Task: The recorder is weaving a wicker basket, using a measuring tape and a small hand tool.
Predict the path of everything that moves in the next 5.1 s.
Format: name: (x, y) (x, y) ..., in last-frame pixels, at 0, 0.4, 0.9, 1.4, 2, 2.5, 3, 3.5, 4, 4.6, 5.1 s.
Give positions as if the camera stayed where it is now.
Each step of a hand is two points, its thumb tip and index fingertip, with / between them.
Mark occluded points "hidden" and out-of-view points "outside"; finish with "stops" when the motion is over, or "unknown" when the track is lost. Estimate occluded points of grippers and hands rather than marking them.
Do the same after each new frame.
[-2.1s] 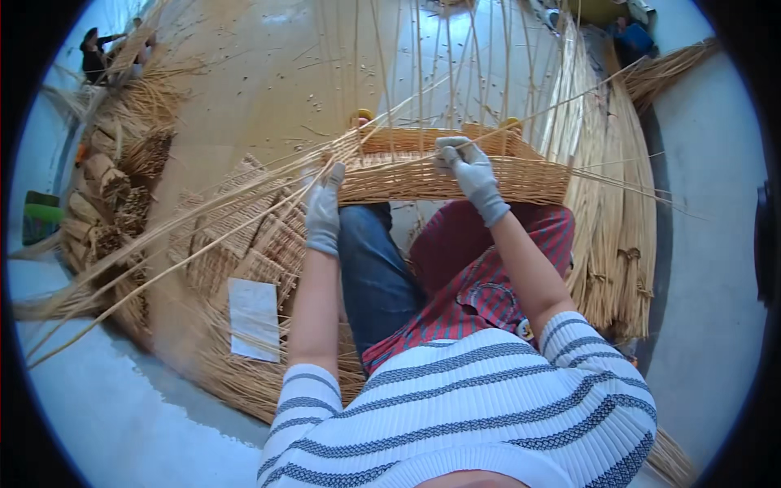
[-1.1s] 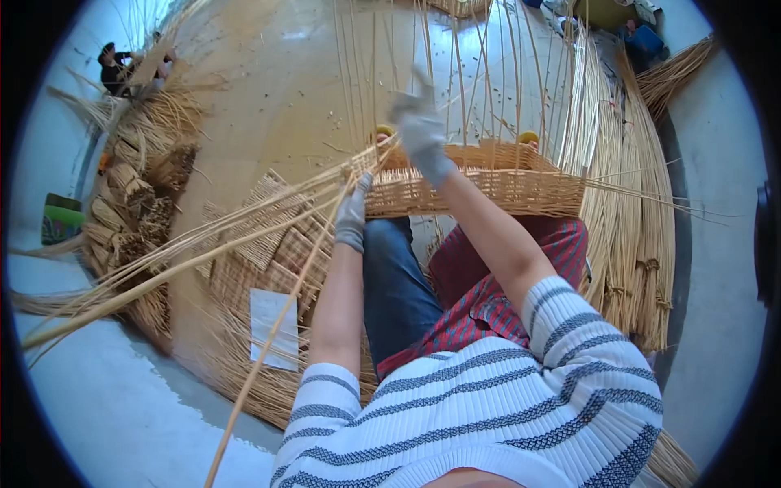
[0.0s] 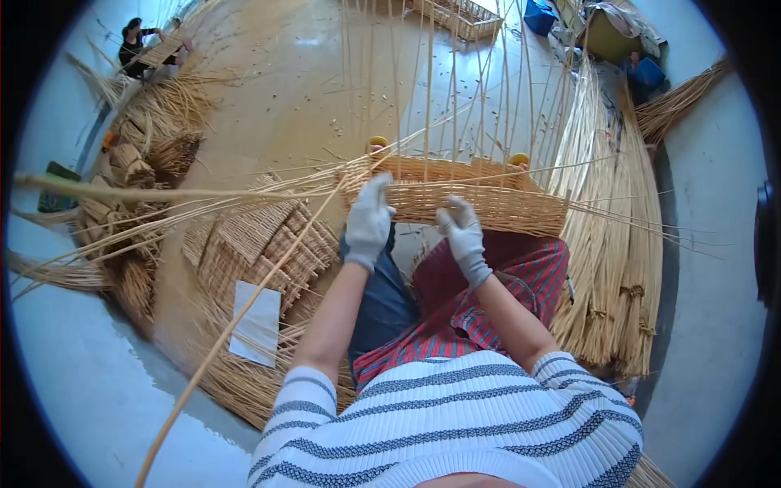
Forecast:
partly woven wicker basket: (454, 195) (444, 192) (446, 196) (446, 199) (444, 197) (474, 186) (455, 191) (447, 194) stops
left hand: (381, 193)/(382, 187) (413, 176)/(406, 187) (440, 207)/(451, 178) (484, 206)/(498, 185) (513, 219)/(527, 194) (349, 215)/(337, 185) (350, 217)/(338, 190) (355, 215)/(337, 201) (362, 207)/(355, 188) (385, 180)/(385, 177) (398, 163)/(391, 156)
right hand: (435, 212)/(439, 199) (447, 118)/(465, 82) (498, 145)/(514, 117) (550, 168)/(555, 160) (563, 197)/(567, 185) (354, 137)/(379, 141) (365, 134)/(391, 129) (372, 108)/(358, 109) (447, 180)/(447, 179) (447, 156)/(447, 146) (473, 181)/(472, 180)

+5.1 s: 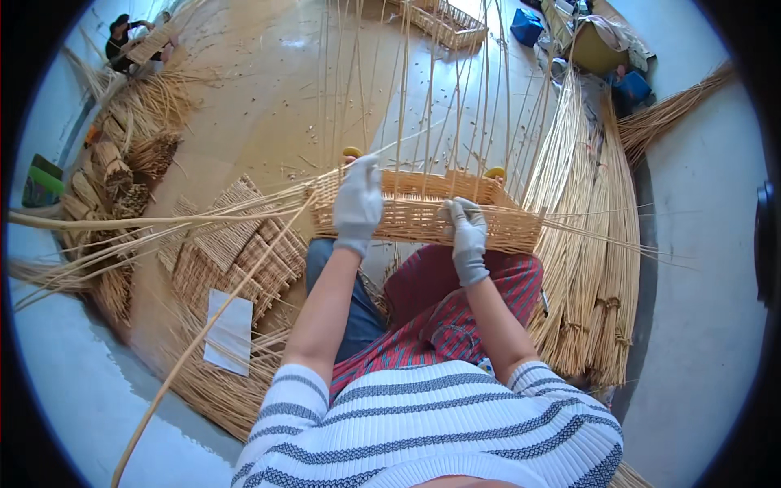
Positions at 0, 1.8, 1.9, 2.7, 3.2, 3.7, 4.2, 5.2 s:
left hand: (375, 174)/(369, 167) (349, 217)/(349, 211) (317, 215)/(315, 213) (292, 176)/(284, 155) (308, 204)/(301, 201) (343, 180)/(330, 173) (318, 195)/(306, 193) (424, 220)/(423, 173)
right hand: (453, 195)/(451, 193) (509, 225)/(521, 205) (506, 223)/(518, 205) (290, 290)/(293, 282) (421, 190)/(412, 185) (353, 103)/(353, 77) (424, 196)/(419, 193) (467, 185)/(456, 177)

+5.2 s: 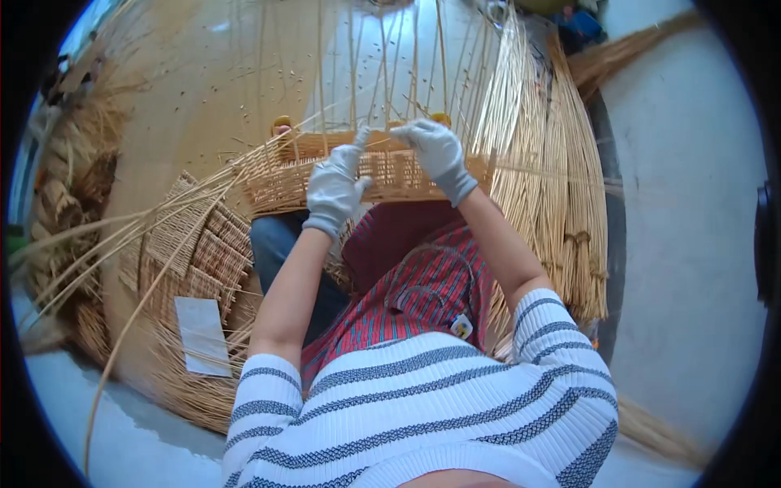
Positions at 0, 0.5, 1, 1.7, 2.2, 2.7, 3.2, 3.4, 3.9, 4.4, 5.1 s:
thin wicker strand: hidden hidden hidden hidden hidden hidden (298, 282) (288, 244) hidden hidden hidden
left hand: (367, 181)/(358, 132) (353, 183)/(361, 155) (325, 368)/(324, 364) (320, 354)/(314, 353) (313, 355)/(308, 351) (282, 404)/(284, 403) (259, 304)/(262, 299) (377, 256)/(386, 257) (406, 288)/(409, 285) (285, 310)/(283, 310) (264, 282)/(261, 279)
right hand: (407, 137)/(394, 130) (409, 156)/(411, 137) (380, 283)/(371, 278) (383, 279)/(377, 274) (385, 277)/(375, 268) (379, 281)/(369, 273) (389, 249)/(378, 238) (409, 235)/(390, 198) (399, 238)/(384, 230) (346, 328)/(339, 326) (348, 322)/(345, 326)

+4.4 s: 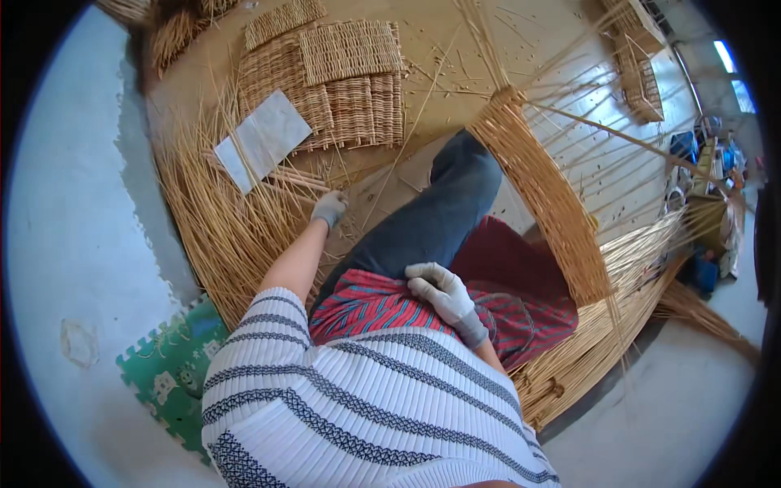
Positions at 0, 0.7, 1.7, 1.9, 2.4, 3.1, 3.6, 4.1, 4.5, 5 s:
partly woven wicker basket: (547, 198) (547, 198) (526, 174) (526, 176) (524, 179) (533, 187) (545, 204) (546, 198) (522, 185) (531, 190)
long wicker strand: hidden (365, 146) (605, 294) (606, 292) (614, 281) (617, 306) (609, 311) (614, 306) (607, 288) hidden
left hand: (347, 198)/(344, 197) (366, 164)/(365, 158) (529, 265)/(532, 258) (563, 245)/(599, 231) (555, 245)/(596, 229) (572, 226)/(600, 228) (571, 272)/(600, 259) (598, 266)/(610, 259) (623, 239)/(626, 237) (504, 139)/(496, 131)
right hand: (417, 279)/(409, 270) (420, 277)/(411, 275) (604, 283)/(604, 276) (599, 268)/(597, 263) (615, 256)/(612, 253) (616, 292)/(613, 283) (630, 272)/(634, 272) (596, 267)/(611, 251) (605, 266)/(619, 272) (612, 276)/(617, 279)

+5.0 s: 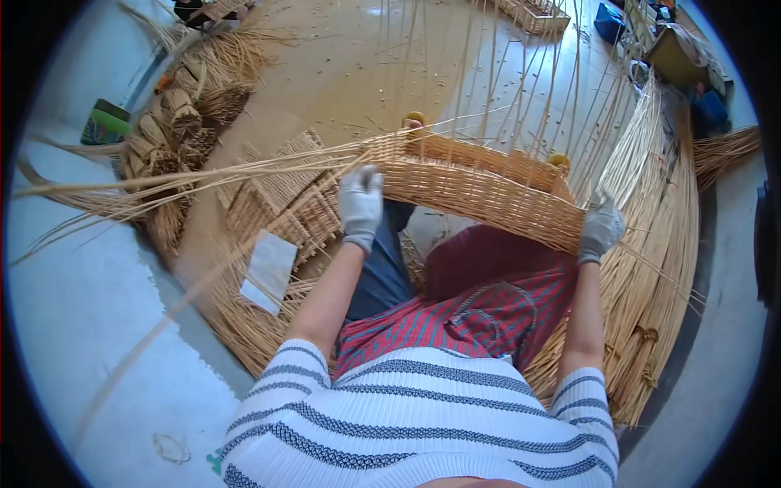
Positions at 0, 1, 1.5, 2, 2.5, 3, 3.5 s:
left hand: (394, 173)/(388, 171) (382, 181)/(381, 158) (403, 193)/(407, 149) (405, 192)/(414, 149) (451, 197)/(464, 155) (494, 207)/(508, 167) (497, 192)/(506, 169)
right hand: (598, 198)/(607, 197) (470, 149)/(466, 147) (452, 139)/(457, 110) (459, 119)/(473, 98) (479, 111)/(492, 79) (539, 189)/(539, 185) (593, 210)/(589, 204)

